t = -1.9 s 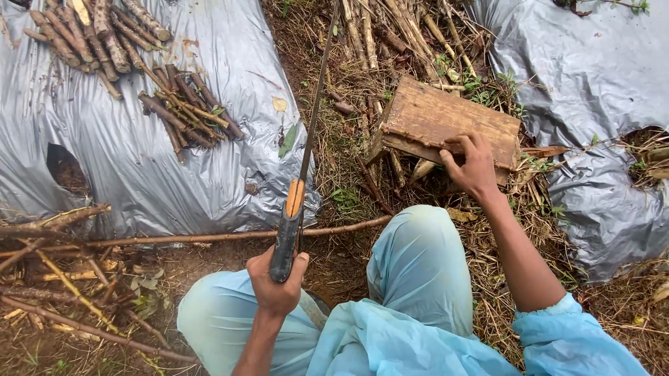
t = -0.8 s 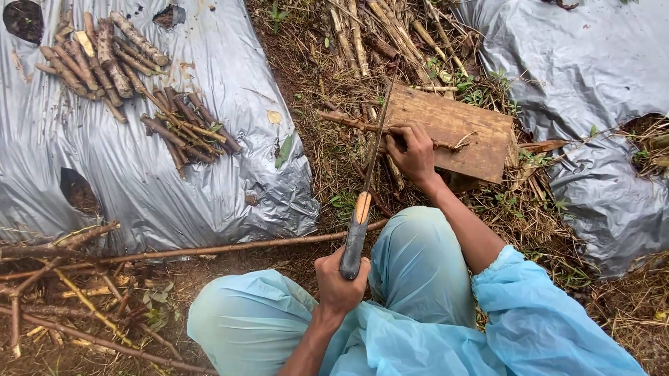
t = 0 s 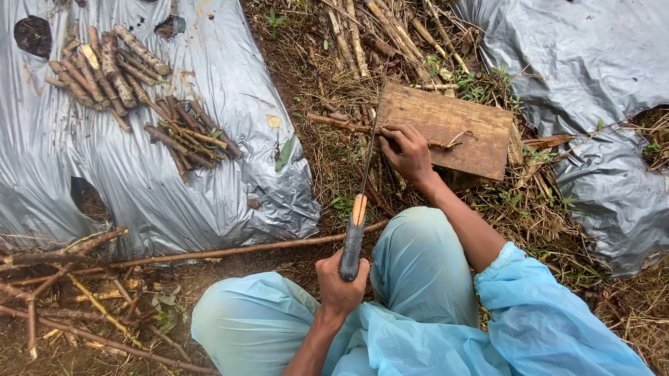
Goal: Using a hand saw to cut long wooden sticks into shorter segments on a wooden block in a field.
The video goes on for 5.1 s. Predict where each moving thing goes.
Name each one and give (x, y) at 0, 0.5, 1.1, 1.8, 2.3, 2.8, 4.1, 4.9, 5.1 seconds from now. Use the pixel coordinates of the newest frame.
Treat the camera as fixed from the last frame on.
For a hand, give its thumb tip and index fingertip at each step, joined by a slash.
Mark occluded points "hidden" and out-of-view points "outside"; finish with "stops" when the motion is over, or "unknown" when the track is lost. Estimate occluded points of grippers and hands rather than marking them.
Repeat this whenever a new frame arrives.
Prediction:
hand saw with orange and black handle: (363, 190) (361, 193) (362, 190) (364, 189) (360, 192) (370, 181) (370, 169) (367, 175) (359, 222)
left hand: (365, 260)/(355, 279) (364, 263)/(357, 281) (366, 260)/(360, 277) (371, 257)/(366, 274) (367, 258)/(363, 274) (379, 250)/(376, 266) (379, 237)/(372, 257) (373, 245)/(366, 264) (364, 292)/(357, 309)
right hand: (382, 140)/(383, 131) (392, 124)/(399, 131) (394, 124)/(401, 130) (380, 139)/(396, 132) stops

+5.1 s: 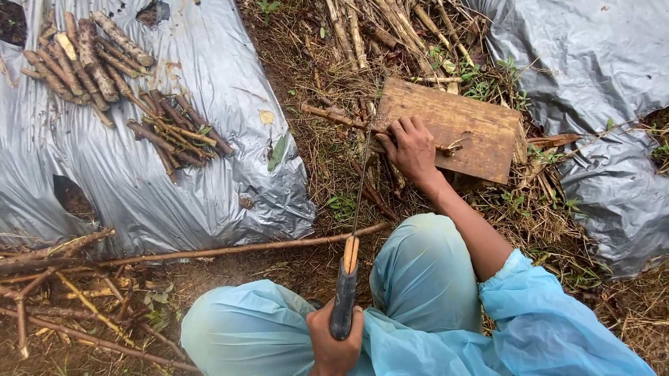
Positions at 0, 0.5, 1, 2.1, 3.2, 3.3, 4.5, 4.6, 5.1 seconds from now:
hand saw with orange and black handle: (354, 230) (365, 173) (363, 190) (361, 201) (359, 197) (356, 227) (238, 127) (233, 125) (217, 120)
short knobby stick: (375, 129) (377, 134) (373, 143) (371, 140) (370, 135) (371, 137) (377, 93) (353, 60) (343, 112)
left hand: (359, 304)/(350, 322) (366, 243)/(362, 262) (374, 258)/(371, 273) (369, 269)/(365, 288) (370, 268)/(364, 286) (364, 295)/(356, 314) (251, 199)/(251, 216) (249, 197)/(245, 216) (242, 181)/(236, 198)
right hand: (378, 136)/(393, 130) (380, 140)/(393, 137) (374, 149)/(390, 143) (372, 147)/(389, 144) (373, 142)/(390, 135) (372, 142)/(389, 136) (362, 94)/(369, 99) (337, 73)/(347, 82) (343, 125)/(350, 126)

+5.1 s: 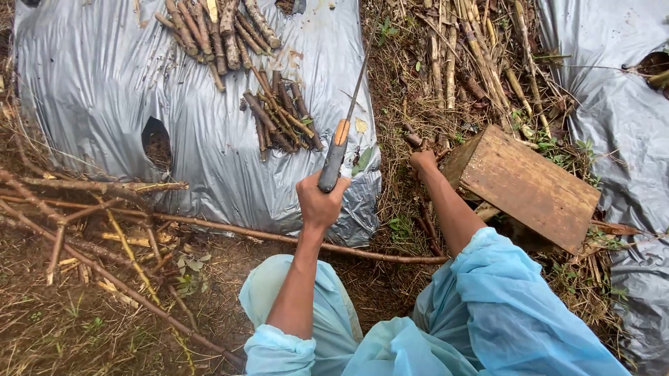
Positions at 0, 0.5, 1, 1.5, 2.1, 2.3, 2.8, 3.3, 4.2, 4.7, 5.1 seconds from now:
hand saw with orange and black handle: (346, 120) (344, 132) (356, 128) (359, 125) (349, 137) (346, 142) (309, 140) (200, 152) (211, 137) (215, 135) (207, 142)
bunch of short cut sticks: hidden hidden (418, 175) (426, 207) (426, 213) (427, 212) (436, 174) (370, 115) (317, 87) (287, 118) (292, 124)
left hand: (347, 181)/(336, 195) (347, 185)/(336, 199) (359, 182)/(350, 195) (361, 181)/(355, 194) (356, 189)/(355, 204) (353, 192)/(353, 206) (325, 192)/(327, 206) (268, 203)/(271, 214) (268, 192)/(275, 199) (272, 193)/(277, 199) (273, 201)/(278, 206)
right hand: (414, 156)/(418, 159) (418, 161)/(429, 162) (413, 181)/(420, 184) (420, 219)/(434, 209) (412, 224)/(421, 226) (412, 220)/(423, 221) (416, 172)/(420, 179) (350, 117)/(356, 119) (312, 114)/(321, 104) (282, 147)/(302, 111) (305, 143)/(307, 136)

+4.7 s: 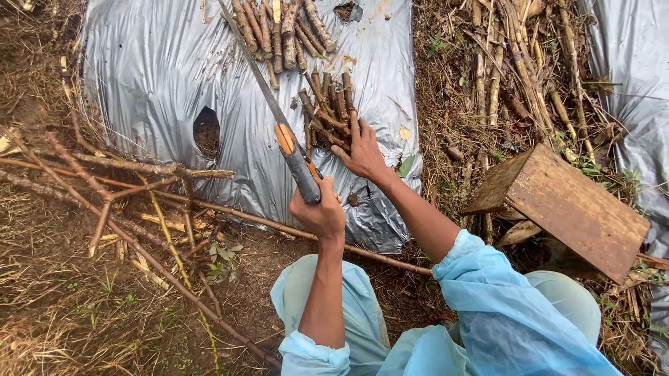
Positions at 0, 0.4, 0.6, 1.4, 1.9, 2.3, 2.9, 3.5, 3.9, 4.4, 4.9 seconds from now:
hand saw with orange and black handle: (281, 123) (277, 128) (280, 128) (286, 135) (331, 146) (342, 147) (310, 144) (337, 250) (282, 285) (387, 253) hidden
bunch of short cut sticks: (337, 117) (339, 123) (344, 119) (352, 130) (344, 132) stops
long reddish-brown stick: (141, 251) (141, 251) (141, 251) (141, 251) (141, 251) (141, 251) (141, 251) (141, 251) (174, 280) (118, 295) (124, 117)
left hand: (327, 185)/(332, 191) (330, 192)/(334, 198) (336, 197)/(340, 202) (343, 203)/(348, 209) (390, 218)/(389, 233) (400, 223)/(397, 241) (372, 208)/(369, 224) (404, 338)/(396, 320) outside/(355, 366) (455, 360)/(436, 372) unknown
right hand: (331, 144)/(354, 111) (352, 142)/(354, 136) (355, 138)/(363, 128) (356, 176)/(375, 143) (335, 248)/(342, 235) (335, 247)/(339, 239) (327, 231)/(326, 227) (176, 317)/(186, 290) outside/(243, 339) outside (107, 179)/(135, 206)

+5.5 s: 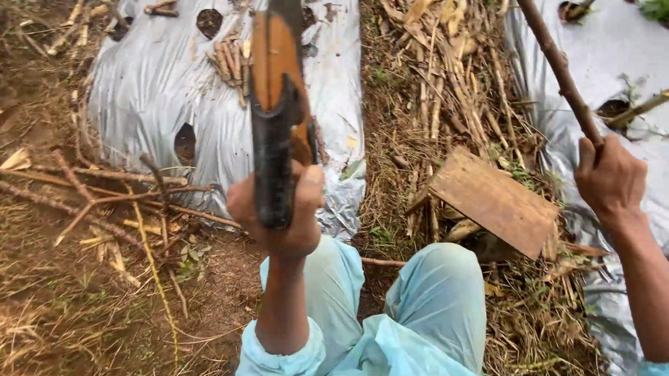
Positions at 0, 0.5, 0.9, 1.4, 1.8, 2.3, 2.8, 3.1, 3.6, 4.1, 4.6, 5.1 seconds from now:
hand saw with orange and black handle: (280, 63) (294, 97) (299, 106) (300, 110) (351, 104) (390, 123) (394, 128) (419, 154) (433, 186) (429, 185) (418, 221) (413, 228)
long reddish-brown stick: (565, 84) (581, 265) (570, 251) (545, 199) (531, 207) (560, 236) (530, 228) (525, 227) (530, 234) (534, 238) (519, 244) (511, 243)
left hand: (312, 173)/(305, 185) (307, 165)/(306, 181) (308, 168)/(311, 177) (310, 177)/(313, 200) (356, 180)/(359, 205) (385, 189)/(384, 205) (385, 183)/(375, 197) (403, 205)/(389, 215) (423, 239)/(412, 250) (414, 234)/(403, 245) (409, 278)/(401, 288) (405, 283)/(397, 293)
right hand: (585, 139)/(599, 156) outside outside (521, 174)/(528, 175) (515, 202)/(519, 200) (502, 213)/(508, 198) (469, 183)/(466, 177) (453, 179)/(461, 186) (447, 183)/(458, 184) (457, 206)/(456, 180) (440, 237)/(448, 207) (430, 205)/(441, 204)

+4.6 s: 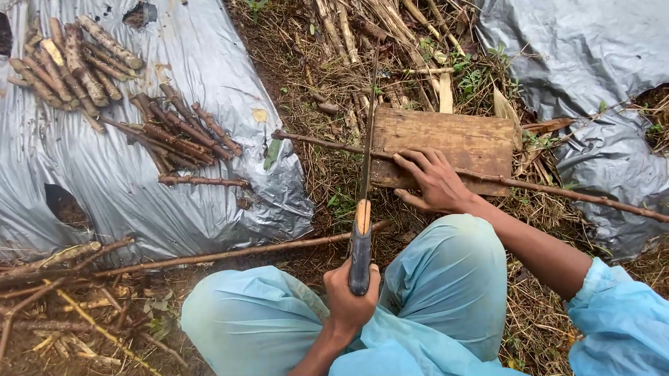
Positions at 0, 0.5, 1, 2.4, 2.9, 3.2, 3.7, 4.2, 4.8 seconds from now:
hand saw with orange and black handle: (364, 196) (362, 203) (362, 190) (362, 198) (362, 210) (367, 217) (358, 221) (359, 219) (364, 198)
long reddish-brown stick: (481, 175) (473, 176) (465, 173) (467, 171) (467, 170) (470, 169) (467, 174) (470, 175) (476, 170)
left hand: (376, 267)/(371, 282) (375, 270)/(371, 284) (372, 257)/(366, 273) (367, 267)/(359, 288) (372, 282)/(363, 300) (381, 291)/(371, 312) (364, 295)/(358, 310) (366, 291)/(363, 306) (372, 270)/(363, 291)
right hand: (396, 193)/(394, 155) (374, 161)/(385, 154) (373, 157)/(387, 155) (378, 153)/(393, 152) (377, 150)/(392, 148) (382, 148)/(396, 146) (379, 155)/(392, 154) (380, 150)/(392, 148) (379, 140)/(394, 139)

